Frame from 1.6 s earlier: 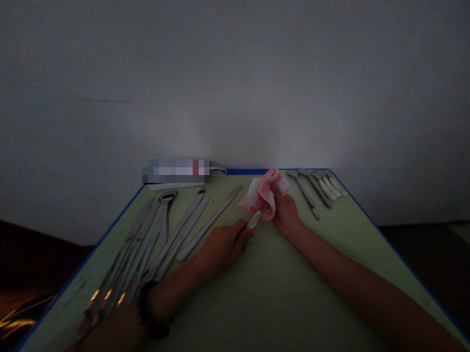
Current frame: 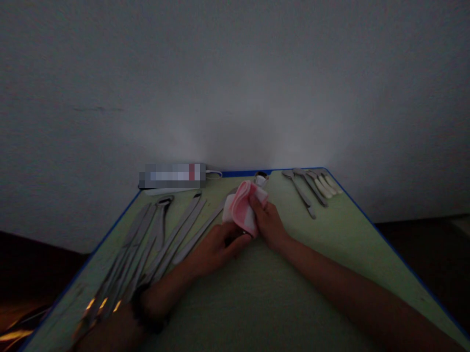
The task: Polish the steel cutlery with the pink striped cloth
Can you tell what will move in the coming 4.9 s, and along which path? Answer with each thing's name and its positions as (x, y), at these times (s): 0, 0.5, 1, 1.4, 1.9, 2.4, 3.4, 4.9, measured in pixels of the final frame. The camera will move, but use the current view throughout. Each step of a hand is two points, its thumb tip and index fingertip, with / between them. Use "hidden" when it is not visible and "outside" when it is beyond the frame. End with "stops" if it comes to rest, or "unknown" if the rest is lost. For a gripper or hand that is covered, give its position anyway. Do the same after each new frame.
pink striped cloth: (245, 206) (255, 196) (261, 188) (253, 200) (266, 188) (255, 200) (260, 186) (259, 188)
steel spoon: (251, 202) (249, 219) (246, 213) (241, 221) (248, 212) stops
left hand: (250, 237)/(249, 245) (246, 227)/(242, 245) (239, 223)/(244, 233) (242, 227)/(247, 229) (242, 224)/(240, 235) (242, 223)/(244, 231) stops
right hand: (253, 198)/(249, 212) (275, 187)/(261, 198) (267, 182)/(264, 183) (259, 197)/(254, 212) (274, 182)/(267, 191) (261, 193)/(252, 198) (260, 180)/(260, 174) (263, 181)/(259, 175)

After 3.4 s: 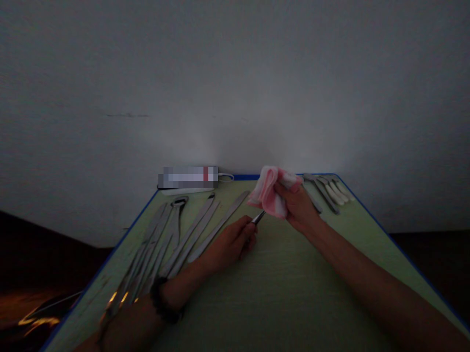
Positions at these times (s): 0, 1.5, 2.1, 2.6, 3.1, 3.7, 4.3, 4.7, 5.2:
pink striped cloth: (273, 191) (273, 193) (265, 191) (269, 185) (269, 189) (277, 194) (265, 199) (277, 186) (267, 192)
steel spoon: (259, 216) (258, 216) (260, 221) (261, 212) (261, 214) (263, 219) (262, 222) (267, 218) (279, 194)
left hand: (254, 226)/(254, 238) (254, 226)/(255, 235) (258, 233)/(254, 246) (259, 224)/(254, 241) (260, 227)/(253, 244) (261, 232)/(253, 250) (262, 234)/(255, 253) (260, 238)/(263, 249) (251, 225)/(251, 236)
right hand: (274, 185)/(273, 179) (277, 186)/(273, 180) (279, 186)/(272, 201) (284, 181)/(278, 198) (279, 184)/(273, 194) (286, 188)/(276, 186) (273, 194)/(270, 209) (285, 181)/(279, 196) (273, 185)/(276, 204)

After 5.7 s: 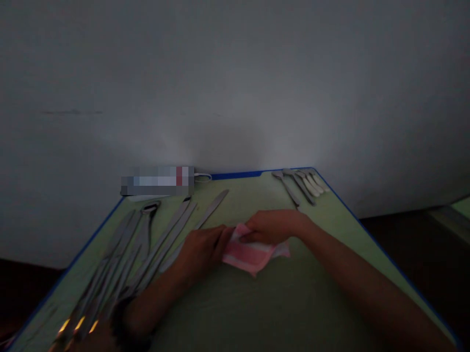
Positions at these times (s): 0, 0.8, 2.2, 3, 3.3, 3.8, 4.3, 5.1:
pink striped cloth: (251, 251) (255, 245) (254, 261) (244, 240) (249, 237) (261, 237) (245, 275) (251, 252)
steel spoon: (234, 232) (231, 224) hidden (224, 195) (247, 204) (281, 181) (276, 186) (276, 189)
left hand: (230, 233)/(228, 244) (228, 225)/(233, 237) (236, 232)/(232, 259) (204, 199)/(208, 219) (230, 212)/(224, 217) (257, 230)/(250, 211) (245, 259)/(258, 233) (245, 242)/(253, 238)
right hand: (244, 245)/(251, 246) (243, 238)/(258, 241) (245, 248)/(251, 249) (246, 232)/(248, 219) (262, 203)/(262, 185) (283, 189)/(284, 192) (279, 193)/(274, 190) (277, 191)/(280, 193)

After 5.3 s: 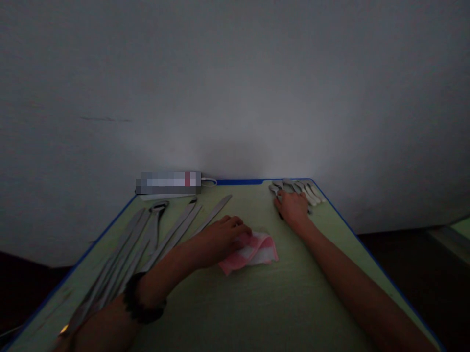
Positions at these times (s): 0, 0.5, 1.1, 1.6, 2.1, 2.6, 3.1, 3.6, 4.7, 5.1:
pink striped cloth: (250, 252) (248, 252) (232, 253) (230, 229) (230, 229) (224, 226) (232, 223) (255, 205) (241, 206) (237, 206)
steel spoon: (157, 224) (157, 224) (157, 224) (157, 224) (171, 213) (185, 203) (207, 224) (208, 207) (212, 195) (208, 192)
left hand: (243, 242)/(252, 238) (242, 242)/(250, 235) (205, 216)/(202, 215) (169, 216)/(163, 217) unknown
right hand: (276, 199)/(280, 196) (276, 198)/(281, 199) (231, 235)/(236, 233) (235, 217)/(238, 219) (235, 218)/(238, 219) (227, 242)/(232, 221) (234, 234)/(239, 221) (257, 199)/(254, 204) (251, 189)/(245, 192) (249, 198)/(249, 199)

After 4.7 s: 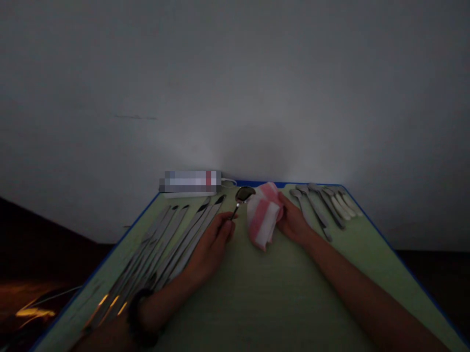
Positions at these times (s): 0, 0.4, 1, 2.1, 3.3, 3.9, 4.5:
pink striped cloth: (264, 214) (259, 214) (258, 214) (267, 208) (251, 217) (259, 216) (256, 216)
steel spoon: (236, 210) (229, 208) (236, 212) (244, 224) (245, 240) (247, 240) (242, 237)
left hand: (231, 224)/(236, 219) (227, 221)/(231, 217) (232, 224)/(236, 221) (239, 235)/(244, 224) (248, 246)/(247, 246) (248, 250)/(243, 263) (245, 244)/(245, 258)
right hand: (275, 195)/(268, 199) (272, 206)/(272, 207) (275, 212)/(270, 211) (285, 199)/(277, 199) (256, 212)/(248, 215) (265, 210)/(256, 216) (260, 209)/(254, 208)

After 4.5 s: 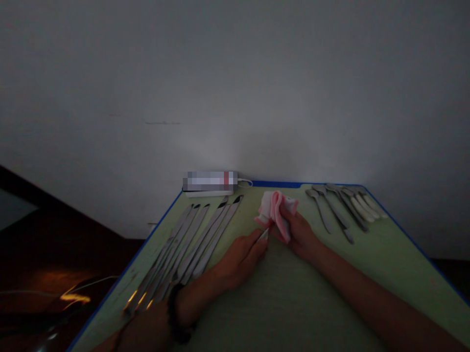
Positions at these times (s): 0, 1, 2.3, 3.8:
pink striped cloth: (275, 213) (276, 214) (287, 200) (283, 211)
steel spoon: (265, 233) (263, 231) (262, 211) (278, 223)
left hand: (267, 240)/(267, 254) (267, 234)/(262, 253) (256, 221)/(255, 240) (275, 251)/(267, 265)
right hand: (280, 206)/(273, 206) (283, 204)/(276, 206) (306, 193)/(290, 189) (300, 194)/(285, 197)

